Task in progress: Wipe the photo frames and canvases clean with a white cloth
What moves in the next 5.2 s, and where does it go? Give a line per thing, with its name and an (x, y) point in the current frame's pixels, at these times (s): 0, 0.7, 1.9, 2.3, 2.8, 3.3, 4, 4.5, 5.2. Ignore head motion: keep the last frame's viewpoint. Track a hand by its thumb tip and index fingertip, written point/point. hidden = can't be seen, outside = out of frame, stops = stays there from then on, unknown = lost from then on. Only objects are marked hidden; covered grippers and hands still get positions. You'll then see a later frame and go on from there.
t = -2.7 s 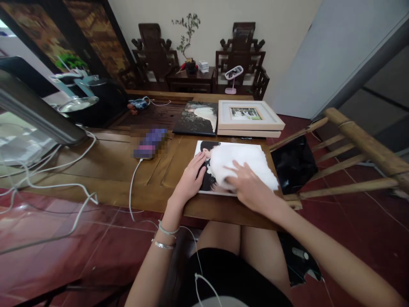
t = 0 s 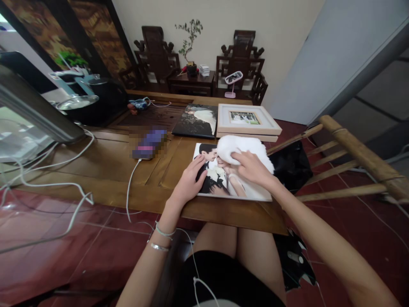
white fluffy cloth: (245, 153) (255, 148) (254, 151) (264, 200) (243, 147) (245, 197) (235, 147) (247, 201) (222, 173)
right hand: (241, 166)/(228, 162) (258, 163)/(244, 158) (260, 164)/(246, 162) (277, 229)/(254, 230) (245, 160)/(231, 159) (249, 223)/(225, 219) (234, 161)/(220, 158) (256, 231)/(228, 222) (218, 197)/(205, 199)

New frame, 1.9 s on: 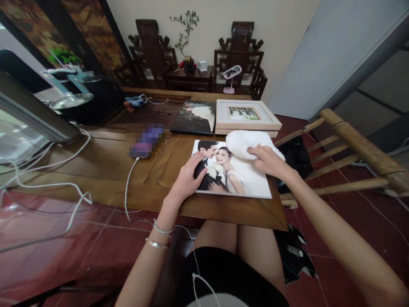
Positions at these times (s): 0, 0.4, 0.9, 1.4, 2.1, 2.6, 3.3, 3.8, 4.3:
white fluffy cloth: (254, 147) (264, 197) (242, 143) (245, 194) (235, 143) (247, 197) (222, 170) (249, 148) (219, 143)
right hand: (260, 160)/(246, 158) (278, 225)/(255, 227) (245, 157)/(230, 155) (249, 220)/(226, 216) (233, 157)/(220, 155) (257, 228)/(228, 219) (218, 194)/(204, 196) (264, 170)/(253, 170) (220, 155)/(208, 154)

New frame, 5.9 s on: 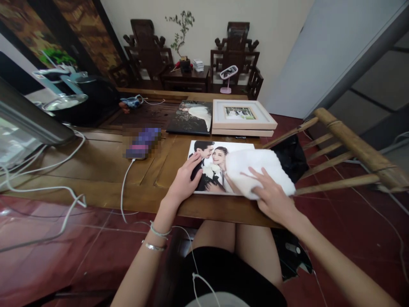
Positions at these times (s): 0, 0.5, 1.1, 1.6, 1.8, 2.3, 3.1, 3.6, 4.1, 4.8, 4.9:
white fluffy cloth: (258, 172) (243, 158) (235, 184) (232, 153) (226, 146) (233, 185) (220, 144) (263, 178) (254, 149) (262, 200) (259, 191)
right hand: (264, 196)/(250, 196) (250, 174)/(234, 172) (235, 209)/(219, 209) (230, 167)/(215, 164) (220, 162)/(206, 156) (248, 207)/(227, 211) (221, 155)/(212, 155) (269, 203)/(252, 204) (259, 165)/(246, 163) (273, 228)/(256, 232) (271, 217)/(252, 216)

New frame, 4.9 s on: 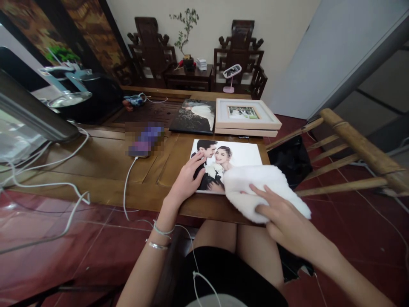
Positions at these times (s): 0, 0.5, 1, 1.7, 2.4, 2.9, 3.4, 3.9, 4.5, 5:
white fluffy cloth: (263, 192) (249, 141) (263, 198) (236, 152) (235, 151) (235, 172) (256, 162) (220, 173) (241, 141) (233, 143)
left hand: (205, 169)/(210, 159) (205, 169)/(209, 158) (205, 169)/(209, 155) (201, 166)/(209, 155) (202, 167)/(209, 155) (202, 167)/(209, 154) (202, 167)/(209, 156) (191, 162)/(194, 145) (208, 171)/(210, 159) (208, 171)/(210, 160)
right hand: (274, 218)/(255, 217) (260, 152)/(252, 154) (276, 224)/(254, 224) (234, 167)/(222, 166) (235, 165)/(224, 165) (226, 192)/(214, 190) (257, 179)/(241, 176) (214, 196)/(204, 198) (241, 157)/(228, 154) (232, 156)/(222, 155)

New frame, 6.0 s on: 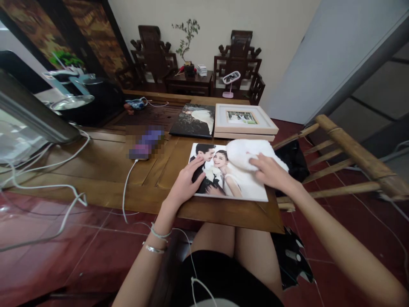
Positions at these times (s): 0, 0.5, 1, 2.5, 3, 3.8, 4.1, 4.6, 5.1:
white fluffy cloth: (255, 157) (256, 171) (251, 170) (239, 161) (240, 184) (239, 197) (253, 162) (218, 175) (248, 160)
left hand: (205, 173)/(207, 161) (205, 172)/(207, 161) (205, 173)/(207, 161) (204, 171)/(207, 161) (201, 170)/(207, 160) (201, 171)/(207, 160) (201, 169)/(207, 158) (189, 167)/(198, 151) (199, 170)/(206, 161)
right hand: (260, 171)/(247, 168) (260, 193)/(246, 191) (258, 189)/(242, 187) (234, 178)/(222, 175) (245, 208)/(221, 200) (251, 222)/(221, 219) (256, 180)/(238, 174) (215, 196)/(203, 202) (254, 176)/(236, 174)

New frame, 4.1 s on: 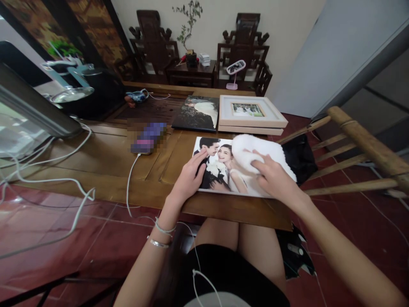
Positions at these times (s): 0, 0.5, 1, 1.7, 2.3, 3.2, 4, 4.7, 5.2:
white fluffy cloth: (261, 157) (224, 170) (256, 155) (244, 141) (274, 196) (276, 185) (256, 141) (256, 174) (243, 142)
left hand: (206, 164)/(212, 153) (194, 162)/(203, 145) (204, 165)/(211, 155) (205, 164)/(210, 151) stops
right hand: (263, 177)/(245, 170) (221, 192)/(208, 198) (262, 171)/(242, 169) (245, 155)/(233, 154) (287, 222)/(272, 229) (288, 213)/(271, 216) (263, 153)/(248, 152) (265, 197)/(243, 196) (243, 154)/(231, 156)

